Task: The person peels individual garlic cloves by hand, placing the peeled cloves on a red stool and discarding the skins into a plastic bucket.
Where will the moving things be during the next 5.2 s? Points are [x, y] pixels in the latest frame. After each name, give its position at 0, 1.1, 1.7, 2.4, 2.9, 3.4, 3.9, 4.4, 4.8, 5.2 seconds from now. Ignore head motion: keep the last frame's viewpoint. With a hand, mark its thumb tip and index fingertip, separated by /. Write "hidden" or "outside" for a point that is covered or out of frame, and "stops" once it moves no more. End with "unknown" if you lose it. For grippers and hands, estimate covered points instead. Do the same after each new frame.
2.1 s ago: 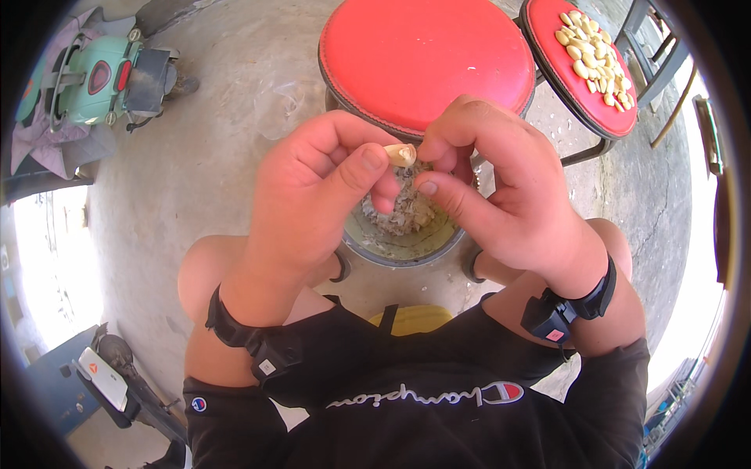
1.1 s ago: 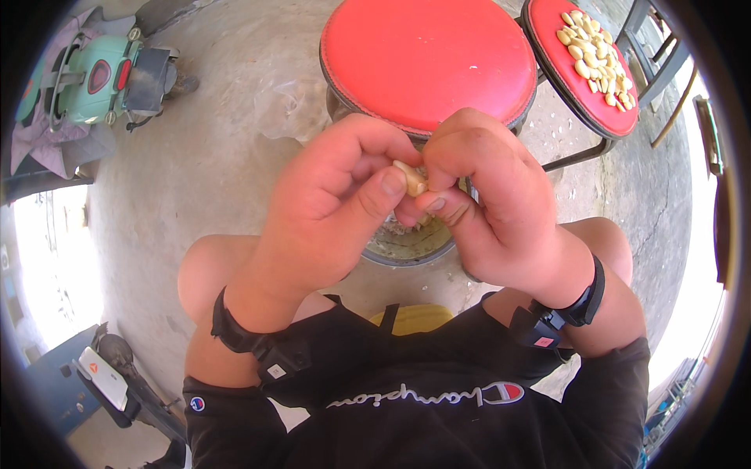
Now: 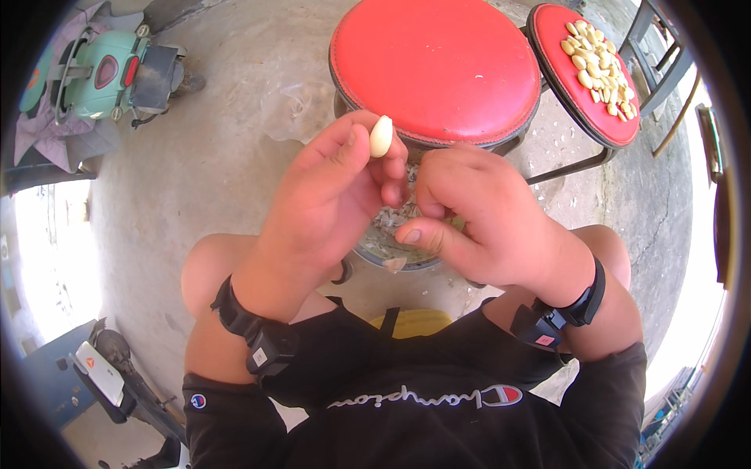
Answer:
garlic clove: [381, 136] [415, 163] [413, 167] [429, 193] [425, 319] [421, 328] [403, 365] [386, 292] [403, 190] [394, 143]
left hand: [351, 126]/[393, 135] [403, 173]/[405, 152] [389, 141]/[398, 156] [426, 220]/[421, 185] [418, 349]/[415, 294] [402, 340]/[422, 307] [382, 384]/[383, 324] [382, 320]/[369, 275] [397, 211]/[393, 178] [392, 159]/[391, 133]
right hand: [420, 231]/[429, 213] [427, 159]/[426, 183] [424, 181]/[422, 178] [454, 219]/[472, 209] [460, 309]/[460, 316] [439, 333]/[440, 336] [468, 352]/[449, 324] [436, 282]/[425, 278] [436, 192]/[430, 188] [415, 143]/[407, 147]

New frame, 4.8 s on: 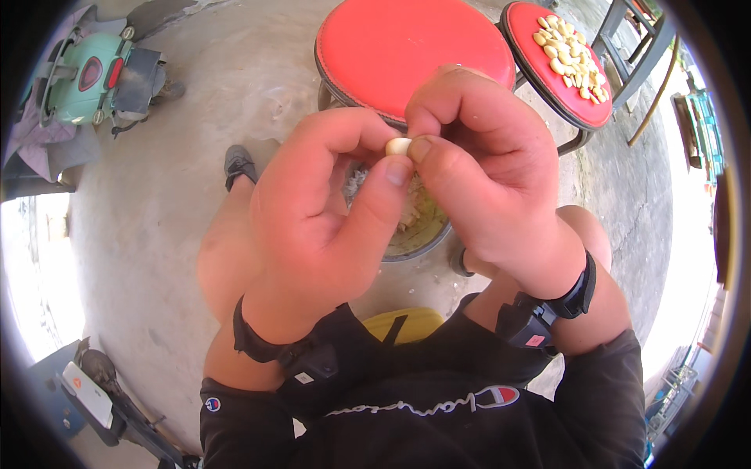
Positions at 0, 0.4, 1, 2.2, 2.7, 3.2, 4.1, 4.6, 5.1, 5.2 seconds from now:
garlic clove: [400, 148] [386, 113] [414, 129] [424, 143] [419, 128] [415, 138] [413, 132] [420, 138] stops
left hand: [396, 166]/[391, 134] [385, 128]/[383, 105] [397, 127]/[402, 110] [414, 133]/[426, 116] [400, 124]/[408, 106] [419, 144]/[413, 121] [408, 134]/[404, 112] [409, 138]/[410, 123] [409, 149]/[413, 110] [414, 150]/[414, 108]
right hand: [430, 152]/[425, 145] [406, 114]/[398, 116] [429, 116]/[419, 128] [461, 126]/[461, 115] [449, 130]/[447, 134] [433, 139]/[433, 154] [455, 150]/[453, 136] [465, 143]/[456, 133] [449, 145]/[442, 140] [456, 138]/[447, 132]

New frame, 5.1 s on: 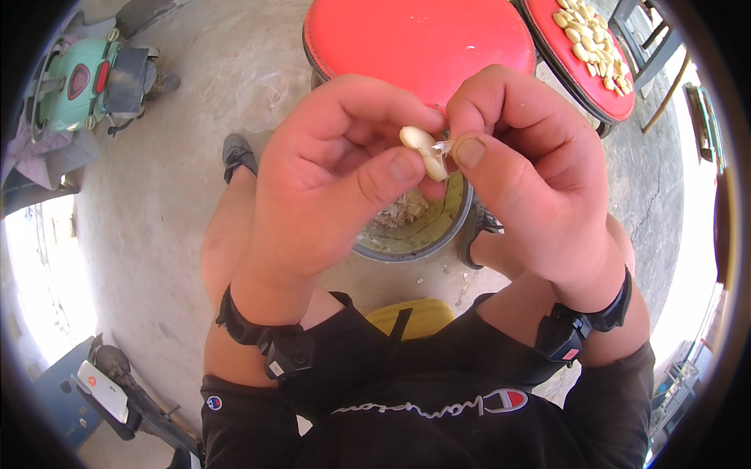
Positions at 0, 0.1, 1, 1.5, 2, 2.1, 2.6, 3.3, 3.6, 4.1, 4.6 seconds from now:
garlic clove: [424, 151] [430, 155] [435, 161] [427, 163] [422, 151] [426, 157] [433, 164] [439, 192] [420, 163] [416, 141] [427, 166]
left hand: [415, 170]/[420, 112] [421, 172]/[420, 109] [430, 182]/[431, 121] [424, 180]/[419, 115] [420, 175]/[408, 109] [419, 176]/[412, 114] [426, 180]/[429, 124] [437, 208]/[425, 145] [423, 182]/[409, 121] [418, 174]/[390, 110] [432, 217]/[399, 139]
right hand: [467, 159]/[457, 152] [477, 151]/[464, 142] [489, 172]/[470, 164] [505, 176]/[504, 166] [485, 169]/[471, 155] [486, 172]/[470, 160] [481, 178]/[471, 174] [498, 174]/[495, 168] [507, 196]/[490, 190] [481, 168]/[479, 147] [464, 186]/[477, 158]

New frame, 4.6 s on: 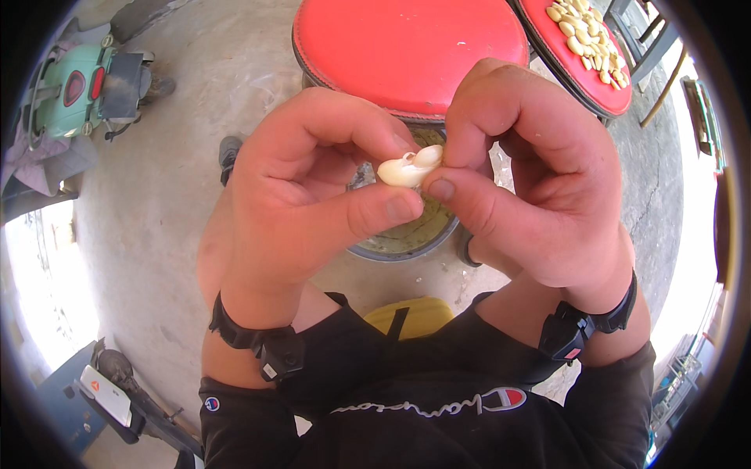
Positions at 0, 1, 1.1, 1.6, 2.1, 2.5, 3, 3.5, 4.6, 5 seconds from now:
garlic clove: [410, 168] [405, 148] [402, 145] [408, 143] [419, 151] [418, 147] [412, 143] [416, 148] [416, 140] [412, 134]
left hand: [415, 220]/[380, 142] [404, 191]/[376, 144] [399, 188]/[371, 141] [407, 180]/[384, 135] [417, 196]/[396, 137] [416, 188]/[399, 137] [408, 181]/[401, 134] [405, 164]/[399, 119] [398, 156]/[409, 115] [402, 153]/[401, 105]
right hand: [450, 186]/[461, 158] [448, 151]/[450, 145] [453, 146]/[455, 134] [470, 144]/[455, 132] [470, 153]/[467, 149] [476, 167]/[471, 157] [472, 173]/[461, 154] [476, 134]/[469, 123] [438, 141]/[429, 142] [433, 137]/[423, 138]

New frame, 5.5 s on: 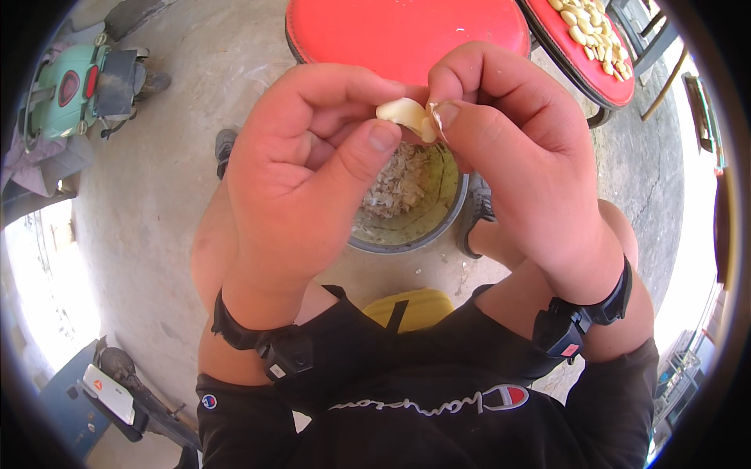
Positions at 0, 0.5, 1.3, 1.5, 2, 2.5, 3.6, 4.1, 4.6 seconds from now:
garlic clove: [406, 117] [397, 117] [376, 103] [376, 104] [411, 120] [407, 120] [354, 113] [383, 114] [636, 27]
left hand: [388, 136]/[385, 84] [390, 131]/[395, 79] [376, 128]/[382, 72] [384, 131]/[382, 74] [409, 146]/[420, 80] [407, 143]/[406, 89] [357, 132]/[349, 88] [370, 148]/[374, 96] [72, 220]/[63, 191]
right hand: [443, 115]/[434, 117] [428, 127]/[423, 120] [431, 160]/[410, 159] [417, 146]/[415, 150] [409, 111]/[411, 137] [412, 120]/[398, 147] [447, 111]/[437, 115] [387, 116]/[394, 117] [634, 25]/[626, 32]

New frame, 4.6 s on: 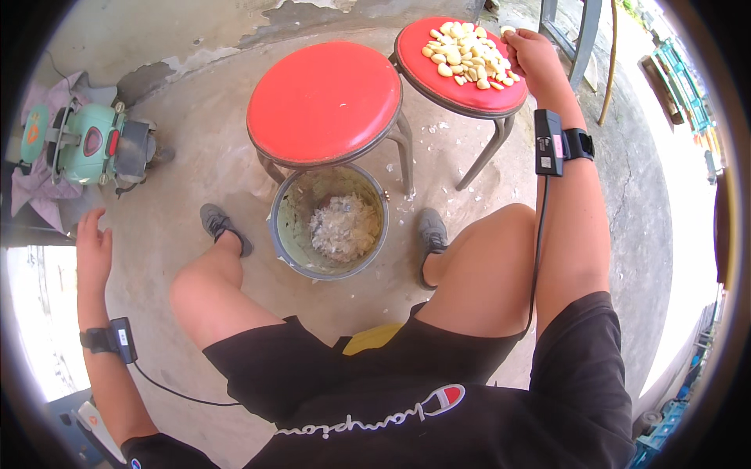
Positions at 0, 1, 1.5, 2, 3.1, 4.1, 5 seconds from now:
whole white garlic bulb: hidden hidden hidden [260, 174] [184, 188] hidden hidden
left hand: [104, 234]/[101, 211] [221, 192]/[226, 182] [260, 172]/[263, 169] [254, 176]/[253, 173] [178, 193]/[186, 174] [340, 236]/[336, 207] [263, 160]/[270, 148]
right hand: [504, 31]/[500, 43] [525, 44]/[522, 52] [321, 102]/[299, 86] [276, 70]/[303, 80] [296, 126]/[272, 90] [381, 382]/[234, 231] [173, 151]/[146, 146]

